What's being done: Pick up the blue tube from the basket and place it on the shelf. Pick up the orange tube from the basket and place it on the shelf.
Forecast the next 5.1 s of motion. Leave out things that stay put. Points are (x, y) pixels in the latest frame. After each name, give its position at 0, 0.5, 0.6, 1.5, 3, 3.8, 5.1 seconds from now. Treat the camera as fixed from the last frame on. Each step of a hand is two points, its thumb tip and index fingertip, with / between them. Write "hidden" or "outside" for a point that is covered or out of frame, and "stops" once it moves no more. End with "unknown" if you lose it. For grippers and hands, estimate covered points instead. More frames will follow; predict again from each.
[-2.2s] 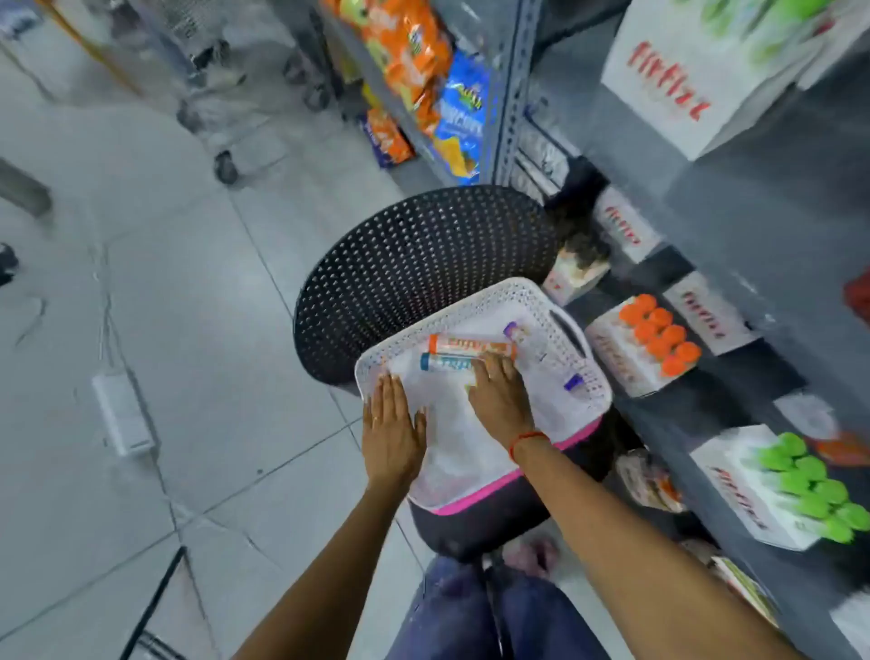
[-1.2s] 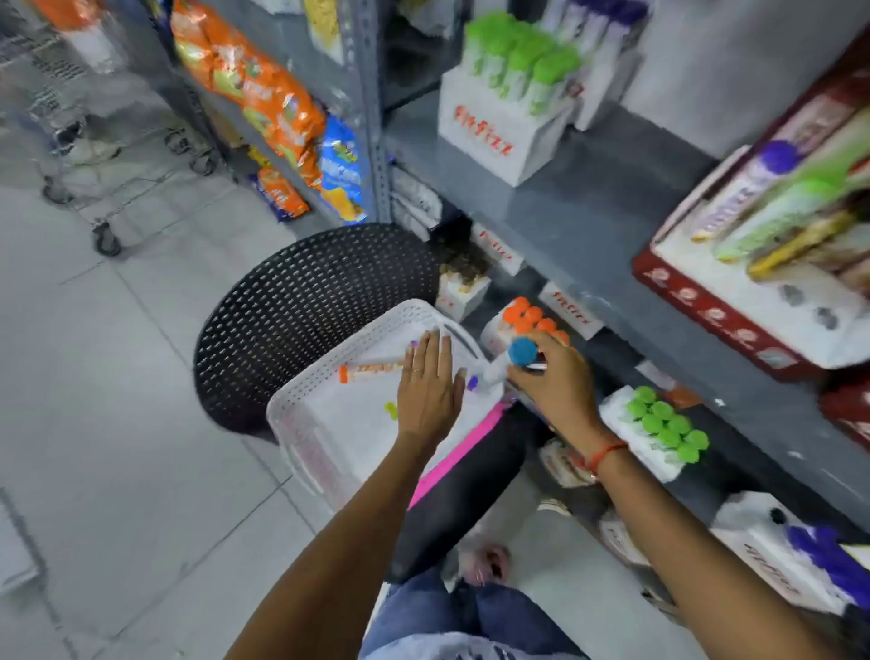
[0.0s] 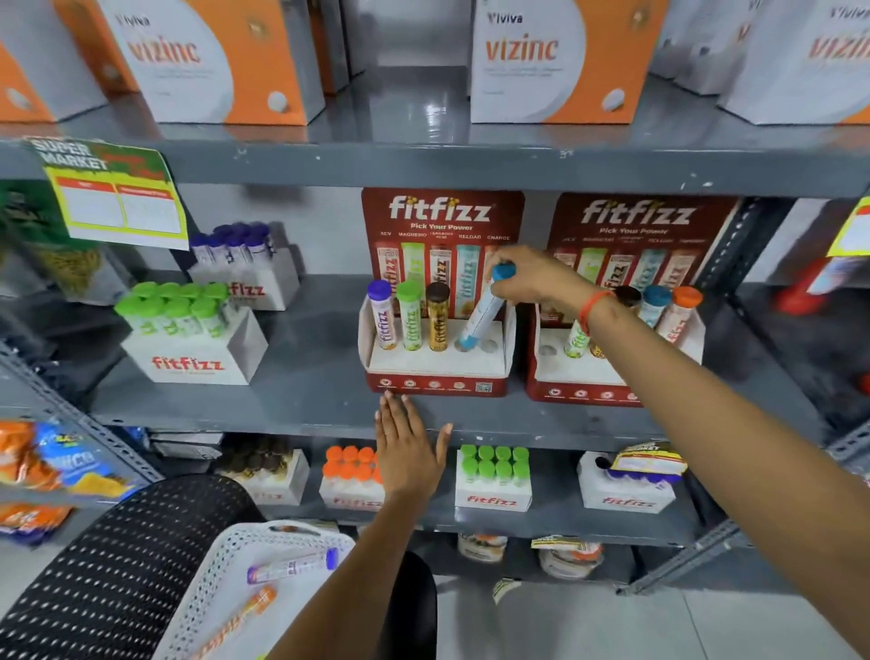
blue-capped fitfizz tube: (485, 308) (475, 308) (475, 307) (465, 315) hidden (463, 317) (463, 317)
orange-capped fitfizz tube: (234, 622) (234, 622) (234, 622) (234, 622) (231, 642) (447, 437) (495, 321)
left hand: (446, 421)/(400, 401) (447, 422)/(401, 399) (447, 423)/(401, 400) (445, 422)/(400, 399) outside (407, 456)/(372, 431) (458, 435)/(423, 403)
right hand: (492, 285)/(483, 276) (479, 289)/(476, 272) (479, 292)/(477, 271) (479, 297)/(454, 288) outside (453, 435)/(452, 405) (505, 291)/(504, 290)

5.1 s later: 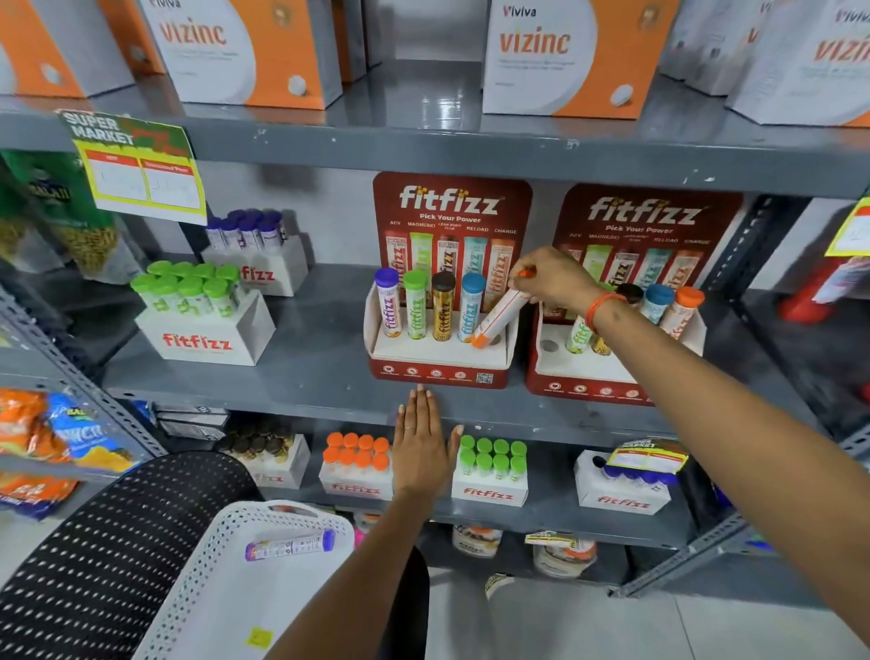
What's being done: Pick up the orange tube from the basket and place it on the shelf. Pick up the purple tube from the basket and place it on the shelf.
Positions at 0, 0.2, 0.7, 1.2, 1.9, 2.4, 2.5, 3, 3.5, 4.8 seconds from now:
purple-capped fitfizz tube: (290, 546) (290, 546) (290, 546) (290, 546) (290, 546) (290, 546) (285, 545) (289, 545) (439, 441) (572, 306)
left hand: (460, 423)/(427, 391) (459, 422)/(428, 398) (459, 423)/(427, 397) (459, 426)/(428, 394) (389, 469)/(360, 441) outside outside outside (391, 487)/(364, 457) (493, 433)/(474, 402)
right hand: (513, 283)/(512, 282) (513, 294)/(513, 275) (508, 284)/(501, 273) (504, 299)/(508, 284) (377, 413)/(377, 393) (295, 572)/(288, 551) (303, 554)/(295, 537) (296, 541)/(296, 530) (441, 437)/(444, 412) (575, 285)/(584, 278)

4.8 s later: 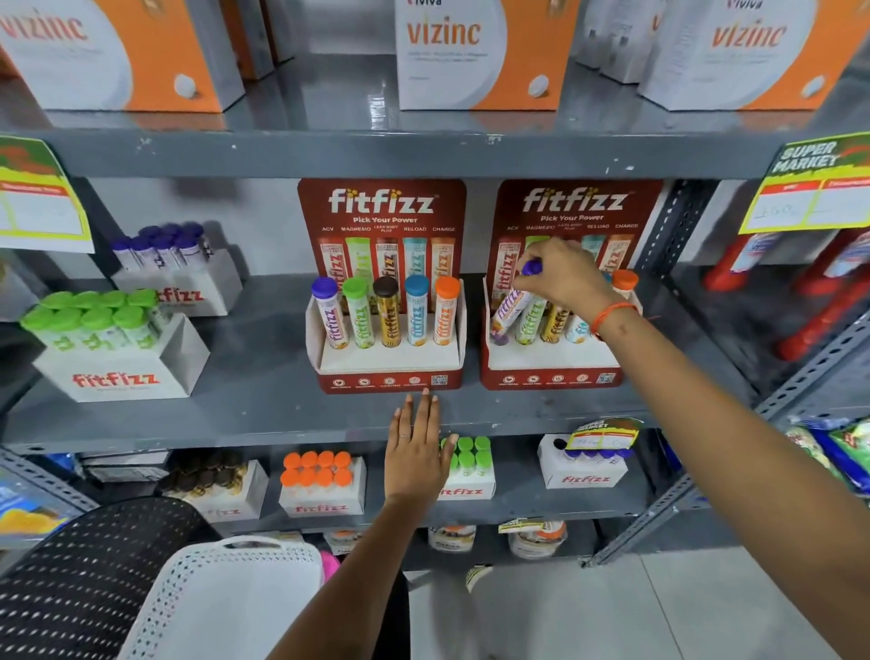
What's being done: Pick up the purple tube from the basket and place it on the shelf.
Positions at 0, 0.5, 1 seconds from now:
right hand: (515, 279)/(524, 271) (511, 283)/(504, 264) (505, 288)/(501, 272)

